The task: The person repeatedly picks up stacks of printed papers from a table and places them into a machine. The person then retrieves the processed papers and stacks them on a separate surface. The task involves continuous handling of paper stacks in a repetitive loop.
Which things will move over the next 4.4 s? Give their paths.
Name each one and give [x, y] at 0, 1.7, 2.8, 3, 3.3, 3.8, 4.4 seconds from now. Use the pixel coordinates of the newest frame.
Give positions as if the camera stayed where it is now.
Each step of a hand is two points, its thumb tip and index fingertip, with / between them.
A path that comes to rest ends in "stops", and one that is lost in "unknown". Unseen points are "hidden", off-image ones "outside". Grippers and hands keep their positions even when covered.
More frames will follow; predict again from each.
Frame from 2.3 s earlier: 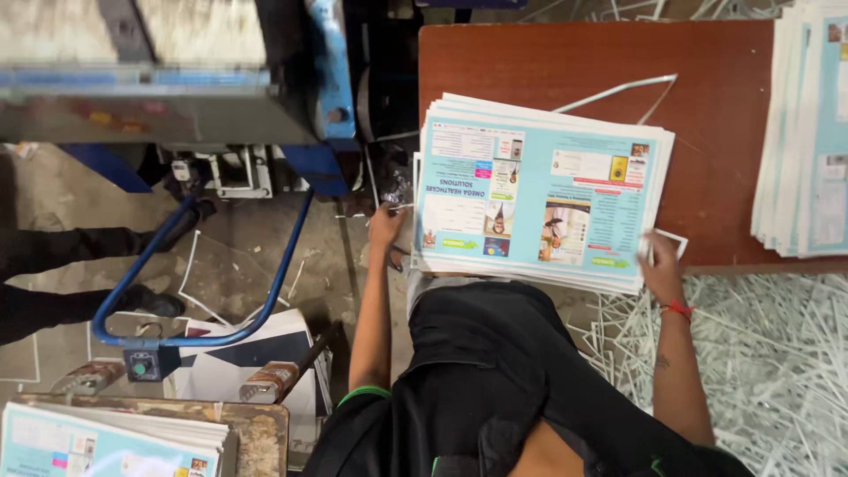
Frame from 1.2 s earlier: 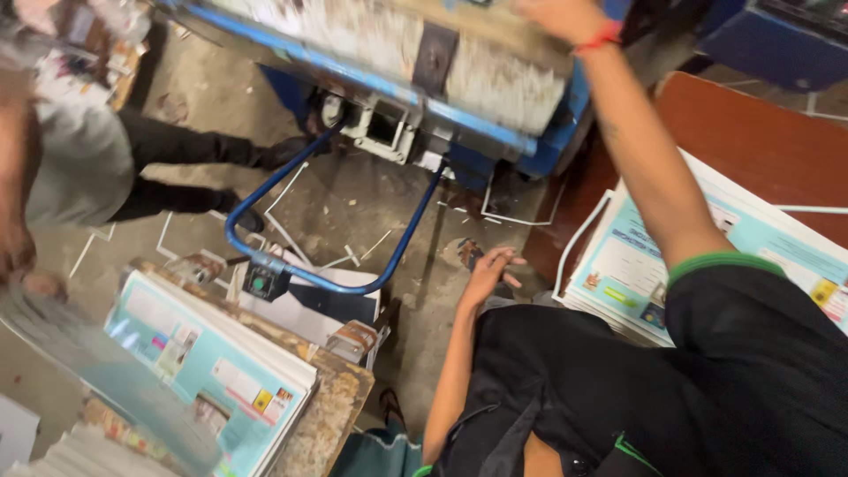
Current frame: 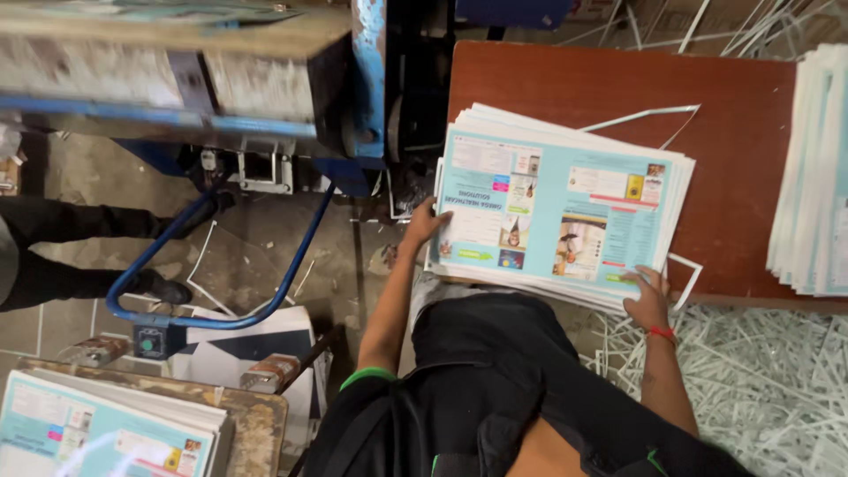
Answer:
light blue printed sheet: [554, 212] [465, 175] hidden hidden hidden hidden hidden
left hand: [450, 214]/[441, 200] [277, 197]/[308, 208] [481, 210]/[436, 187] [474, 211]/[433, 196] [473, 215]/[463, 221] [482, 234]/[468, 230] [482, 230]/[468, 227]
right hand: [627, 296]/[621, 276] [310, 57]/[328, 63] [634, 223]/[670, 231] [642, 231]/[670, 233] [640, 224]/[669, 228] [638, 228]/[667, 238] [644, 225]/[668, 222]

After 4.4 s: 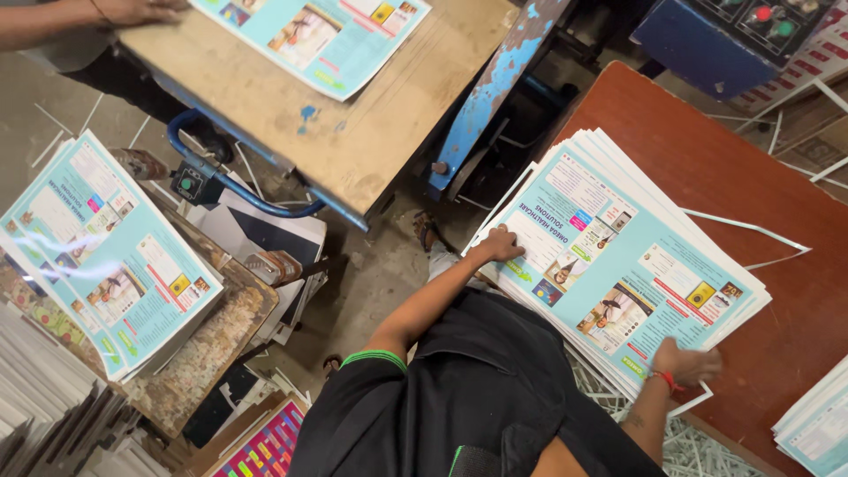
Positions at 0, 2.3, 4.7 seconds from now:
light blue printed sheet: [311, 20] outside [586, 209]
left hand: [528, 251]/[515, 241] [345, 114]/[384, 99] [355, 115]/[400, 99]
right hand: [681, 338]/[705, 348] [664, 59]/[652, 45] unknown

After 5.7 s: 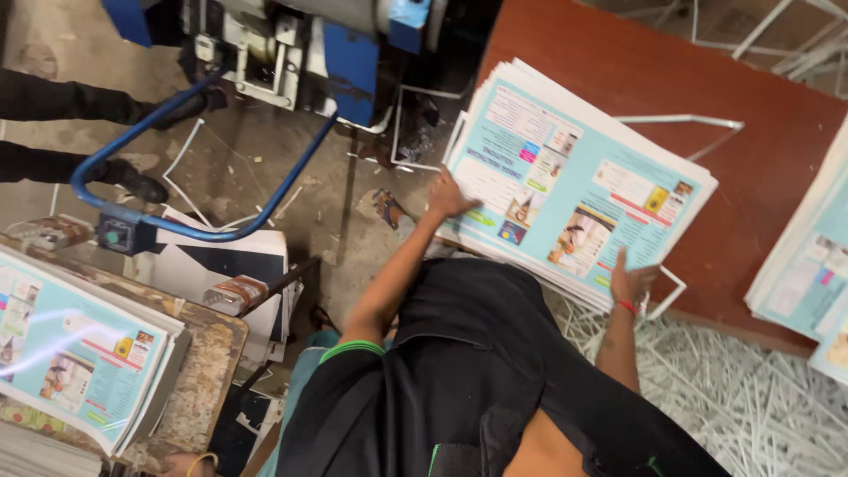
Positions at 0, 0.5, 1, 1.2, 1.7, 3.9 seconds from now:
light blue printed sheet: [572, 188] [446, 152] [446, 152] [446, 152] [446, 152] hidden
light blue printed sheet: hidden hidden outside outside [472, 77] [447, 164]
left hand: [480, 202]/[439, 163] [415, 185]/[403, 179] [364, 174]/[378, 167] [332, 151]/[352, 143] [313, 133]/[363, 110] [237, 121]/[275, 103]
right hand: [623, 243]/[661, 255] [593, 143]/[609, 116] outside outside [610, 178]/[626, 152] unknown

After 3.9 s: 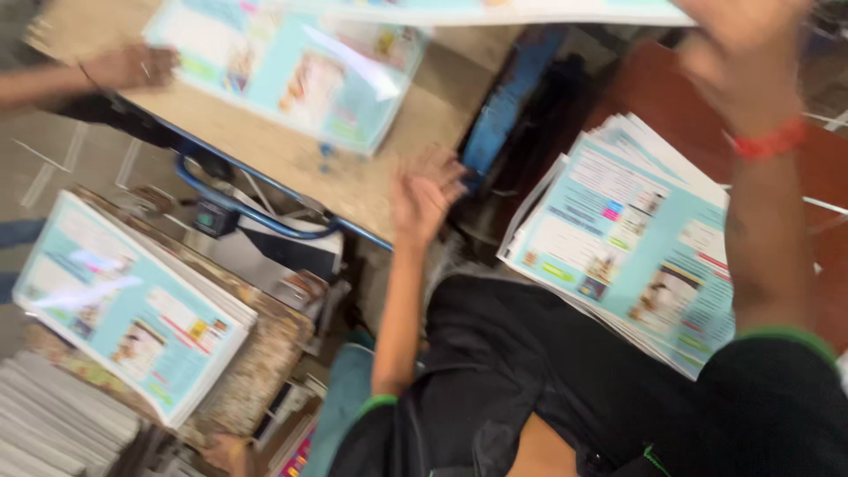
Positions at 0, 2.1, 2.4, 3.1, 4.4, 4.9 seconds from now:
light blue printed sheet: [285, 64] outside [457, 60] [690, 258] [597, 191] [597, 191]
light blue printed sheet: [132, 305] [132, 305] [132, 305] hidden outside outside
left hand: [404, 164]/[443, 146] [545, 213]/[555, 204] [438, 161]/[483, 149] [545, 215]/[531, 199] [456, 205]/[476, 210] [399, 160]/[459, 151]

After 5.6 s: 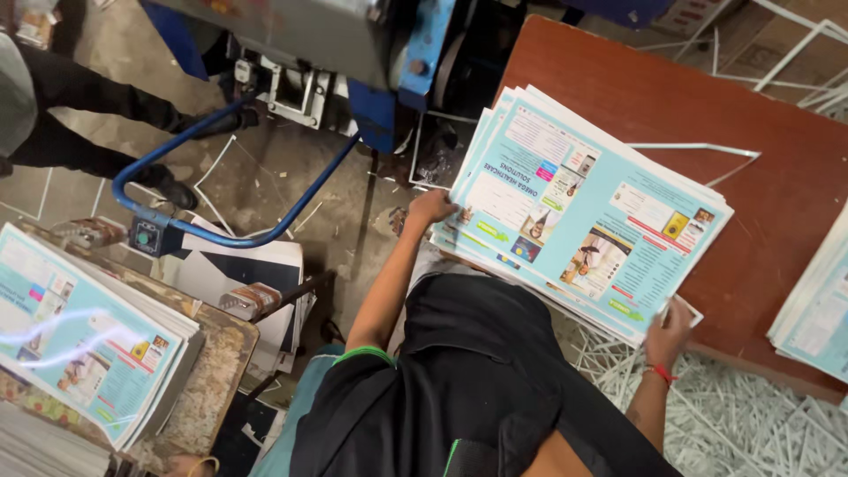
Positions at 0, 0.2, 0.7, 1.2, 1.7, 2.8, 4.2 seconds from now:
light blue printed sheet: [583, 212] [585, 212] [502, 174] [502, 174] [502, 174] hidden hidden
light blue printed sheet: hidden hidden hidden outside outside [576, 223] [526, 163]
left hand: [459, 207]/[447, 199] [479, 209]/[445, 196] [423, 204]/[418, 200] [380, 200]/[390, 198] [302, 149]/[342, 137] [481, 207]/[457, 192] [253, 133]/[285, 98]
right hand: [654, 304]/[661, 292] [638, 283]/[676, 302] [589, 183]/[633, 173] [331, 4]/outside [463, 2]/outside [641, 284]/[679, 300] unknown

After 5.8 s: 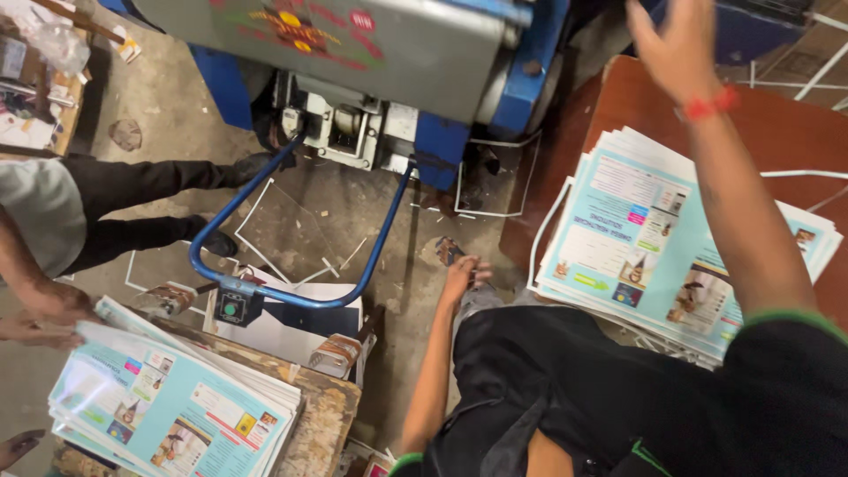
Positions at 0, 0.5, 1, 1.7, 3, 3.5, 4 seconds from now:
light blue printed sheet: hidden [295, 41] [669, 181] [709, 264] [579, 260] [579, 260] hidden
light blue printed sheet: [172, 404] [172, 404] [172, 404] hidden [151, 377] [608, 242] [701, 252]
left hand: [474, 255]/[482, 253] [464, 233]/[484, 226] [433, 227]/[482, 204] [592, 236]/[555, 218] [451, 237]/[473, 223] [455, 212]/[494, 188] [572, 205]/[566, 198]
right hand: [673, 49]/[693, 11] [376, 51]/[370, 45] unknown

